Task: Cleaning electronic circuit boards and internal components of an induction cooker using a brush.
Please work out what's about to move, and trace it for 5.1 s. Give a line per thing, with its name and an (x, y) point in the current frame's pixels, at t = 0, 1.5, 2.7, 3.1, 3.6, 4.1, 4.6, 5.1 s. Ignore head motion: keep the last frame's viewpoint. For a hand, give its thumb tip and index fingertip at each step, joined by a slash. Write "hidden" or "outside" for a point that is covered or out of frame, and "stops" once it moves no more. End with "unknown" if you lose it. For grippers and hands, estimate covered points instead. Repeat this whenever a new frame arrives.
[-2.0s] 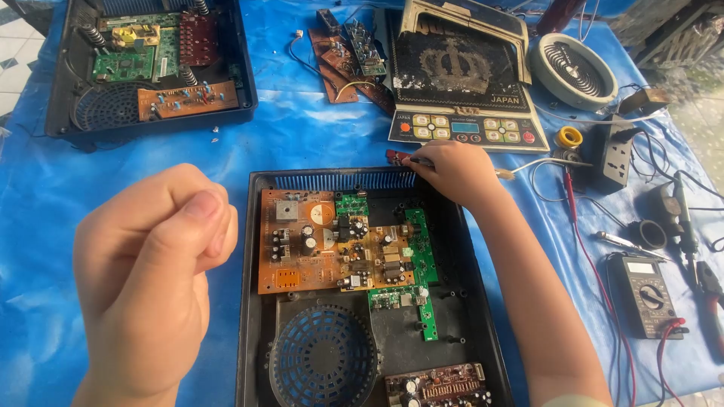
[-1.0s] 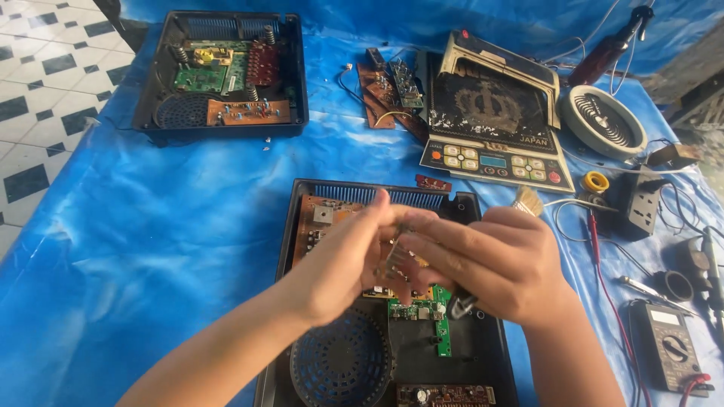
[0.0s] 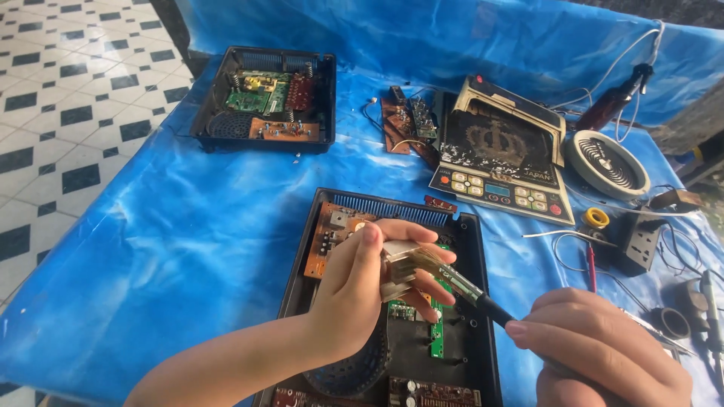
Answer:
finned aluminum heat sink: (399, 269) (410, 372) hidden hidden (399, 365) (420, 389) (408, 383) (403, 379)
paintbrush with black and gray handle: (502, 318) (524, 351) (508, 338) (503, 339) (519, 339) (510, 344) stops
left hand: (375, 230)/(432, 241) (367, 356)/(406, 326) (447, 376)/(425, 349) (446, 371)/(419, 349) (448, 376)/(421, 352) (374, 364)/(415, 343) (364, 368)/(398, 323) (363, 369)/(396, 318)
right hand: (541, 335)/(503, 329) (504, 351)/(495, 357) (495, 335)/(490, 344) (489, 335)/(487, 346) (516, 330)/(508, 339) (491, 333)/(487, 346) (503, 323)/(501, 347) (500, 317)/(493, 339)

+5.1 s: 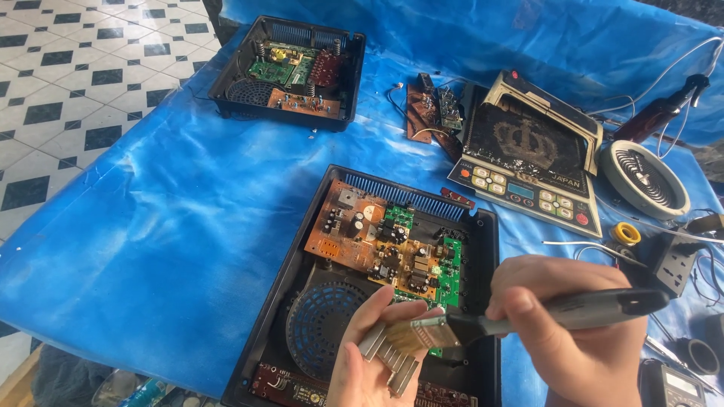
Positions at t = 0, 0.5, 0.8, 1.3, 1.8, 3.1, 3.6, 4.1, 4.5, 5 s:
finned aluminum heat sink: (388, 356) (373, 350) (362, 353) (368, 351) (375, 349) (383, 356) (394, 359) (392, 359) (396, 350) (386, 353)
paintbrush with black and gray handle: (515, 321) (500, 340) (485, 350) (502, 362) (493, 312) (467, 308) (493, 325) (497, 331) (503, 321) (488, 333)
left hand: (345, 338)/(389, 291) (328, 339)/(372, 292) (316, 348)/(354, 293) (321, 343)/(359, 287) (334, 327)/(368, 275) (328, 326)/(384, 284) (346, 322)/(402, 291) (339, 320)/(402, 287) (364, 316)/(415, 289) (348, 318)/(404, 292)
right hand: (510, 289)/(497, 319) (481, 319)/(483, 344) (465, 322)/(465, 348) (498, 354)/(491, 369) (499, 289)/(476, 313) (473, 339)/(452, 329) (495, 352)/(469, 341) (498, 364)/(467, 350) (511, 345)/(479, 339) (488, 359)/(464, 356)

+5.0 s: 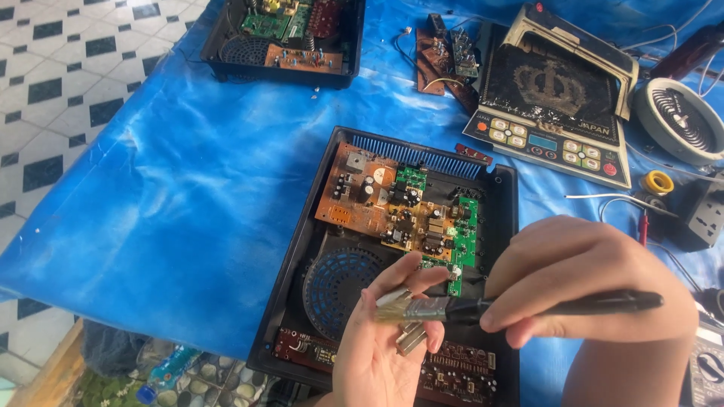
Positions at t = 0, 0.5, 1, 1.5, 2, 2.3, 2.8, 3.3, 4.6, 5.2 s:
finned aluminum heat sink: (404, 322) (404, 319) (402, 320) (405, 318) (395, 314) (388, 313) (378, 318) (377, 314) (391, 324) (394, 326)
paintbrush with black and gray handle: (515, 306) (535, 319) (537, 299) (519, 266) (500, 279) (520, 277) (533, 325) (530, 308) (514, 297) (519, 330)
left hand: (363, 289)/(420, 260) (371, 291)/(420, 259) (364, 290)/(416, 255) (369, 303)/(409, 256) (356, 301)/(391, 256) (341, 310)/(372, 265) (329, 320)/(360, 273) (329, 318)/(364, 268) (342, 310)/(384, 263) (346, 312)/(389, 264)
right hand: (515, 333)/(488, 330) (553, 348)/(515, 340) (537, 333)/(508, 319) (505, 248)/(498, 267) (481, 265)/(477, 276) (498, 262)/(493, 282) (519, 321)/(513, 333) (546, 302)/(510, 313) (513, 274)/(501, 303) (529, 331)/(503, 333)

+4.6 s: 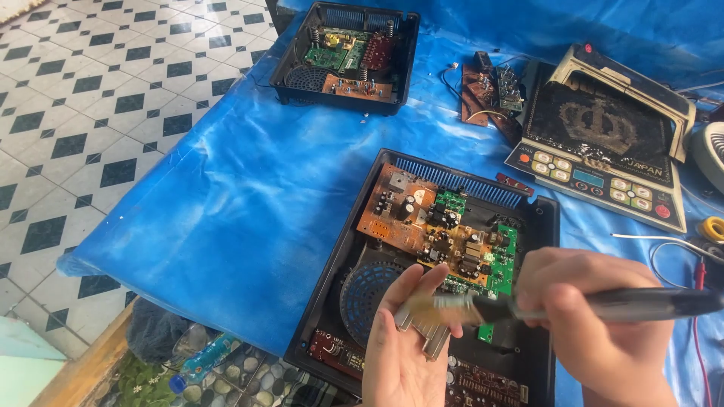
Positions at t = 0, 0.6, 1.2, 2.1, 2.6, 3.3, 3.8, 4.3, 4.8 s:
finned aluminum heat sink: (425, 329) (428, 330) (434, 324) (422, 315) (416, 324) (408, 324) (417, 324) (414, 321) (408, 318)
paintbrush with black and gray handle: (549, 306) (552, 332) (571, 358) (547, 318) (548, 330) (549, 329) (546, 334) (550, 325) (542, 342)
left hand: (380, 309)/(421, 273) (385, 310)/(427, 272) (391, 308)/(432, 265) (382, 309)/(418, 267) (368, 319)/(406, 272) (362, 323)/(395, 274) (372, 320)/(407, 270) (370, 320)/(400, 268) (360, 318)/(392, 268)
right hand: (549, 283)/(535, 314) (561, 329)/(537, 338) (585, 375)/(546, 368) (530, 302)/(521, 327) (549, 326)/(535, 343) (557, 323)/(527, 327) (535, 331)/(513, 330) (529, 317)/(514, 322) (526, 344)/(515, 348)

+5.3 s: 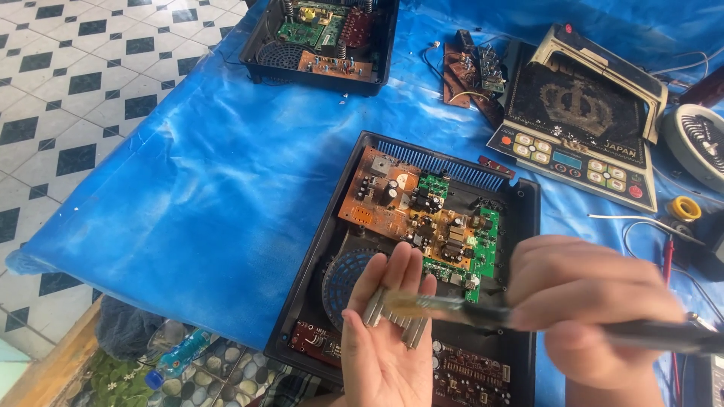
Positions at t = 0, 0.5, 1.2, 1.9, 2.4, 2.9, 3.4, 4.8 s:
finned aluminum heat sink: (396, 317) (397, 307) (387, 310) (392, 315) (406, 313) (403, 302) (398, 299) (412, 306)
paintbrush with black and gray handle: (543, 322) (561, 336) (549, 325) (520, 340) (517, 355) (461, 335) (478, 344) (515, 306)
left hand: (343, 312)/(379, 260) (351, 301)/(385, 252) (337, 312)/(368, 260) (347, 312)/(383, 257) (362, 300)/(378, 243) (363, 303)/(374, 247) (368, 311)/(365, 255) (403, 331)/(364, 274)
right hand: (557, 331)/(521, 323) (624, 362)/(565, 339) (524, 316)/(507, 322) (521, 354)/(492, 339) (465, 338)/(468, 329) (441, 343)/(422, 308) (494, 325)/(425, 320) (456, 324)/(430, 287)

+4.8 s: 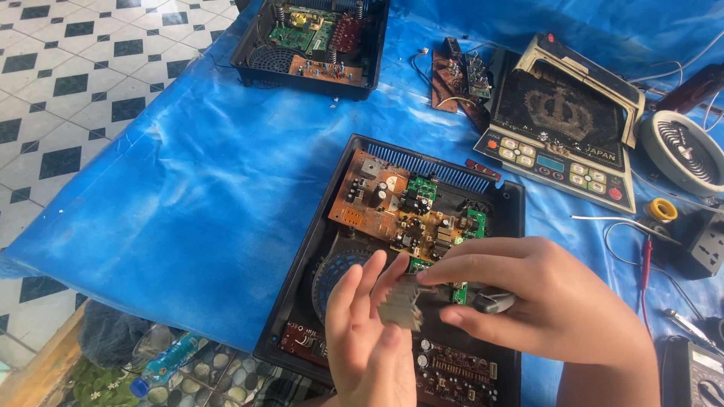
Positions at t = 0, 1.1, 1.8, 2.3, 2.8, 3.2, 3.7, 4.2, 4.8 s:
finned aluminum heat sink: (403, 302) (472, 185) (458, 192) stops
paintbrush with black and gray handle: (501, 300) (491, 171) (482, 180) (476, 186) (476, 186) (478, 186) (490, 181) (539, 163) (530, 171)
left hand: (395, 326)/(356, 271) (344, 351)/(299, 336) (324, 299)/(284, 284) (312, 310)/(273, 297) (279, 353)/(293, 338) (275, 359)/(294, 347) (274, 359)/(294, 342) (319, 305)/(286, 279) (311, 313)/(289, 294)
right hand: (445, 318)/(421, 283) (465, 201)/(481, 160) (451, 204)/(461, 199) (453, 202)/(460, 201) (458, 206)/(467, 200) (459, 206)/(465, 198) (470, 186)/(470, 186) (524, 161)/(528, 170) (512, 163)/(498, 172)

